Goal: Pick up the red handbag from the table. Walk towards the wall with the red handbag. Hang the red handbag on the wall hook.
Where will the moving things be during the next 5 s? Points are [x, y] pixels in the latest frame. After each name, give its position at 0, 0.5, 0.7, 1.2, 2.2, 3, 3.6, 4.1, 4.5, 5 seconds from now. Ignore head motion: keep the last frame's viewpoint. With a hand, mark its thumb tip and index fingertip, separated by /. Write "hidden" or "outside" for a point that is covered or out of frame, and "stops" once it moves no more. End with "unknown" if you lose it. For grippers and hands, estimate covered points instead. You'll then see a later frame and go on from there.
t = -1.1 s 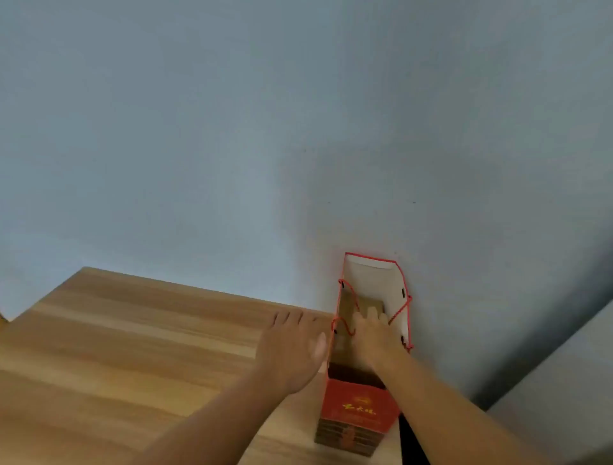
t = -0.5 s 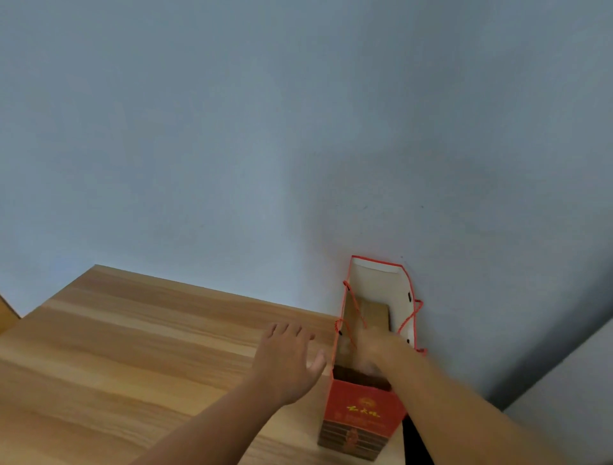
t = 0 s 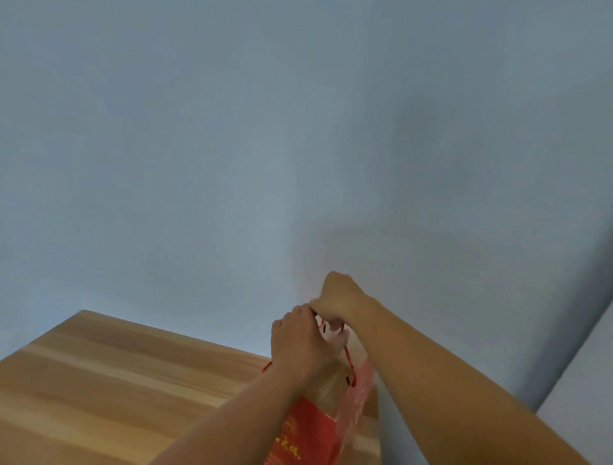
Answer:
red paper gift bag with rope handles: [321, 417] outside outside outside hidden hidden outside outside outside outside
left hand: [350, 326]/[325, 322] [192, 369]/[194, 366] [57, 413]/[62, 414] outside unknown
right hand: [319, 307]/[325, 310] [222, 366]/[223, 371] [115, 387]/[107, 397] outside unknown

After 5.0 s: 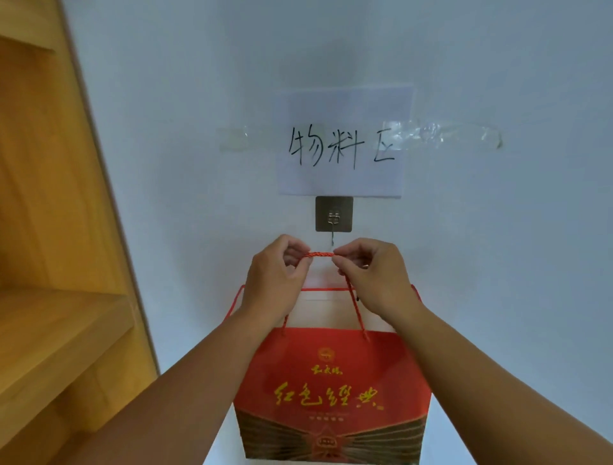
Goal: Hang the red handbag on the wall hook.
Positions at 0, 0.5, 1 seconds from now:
red paper gift bag with rope handles: [329, 383] [326, 363] [318, 391]
left hand: [308, 256]/[307, 249] [315, 239]/[313, 234] [302, 289]/[294, 282]
right hand: [336, 259]/[335, 257] [338, 238]/[334, 237] [340, 266]/[337, 261]

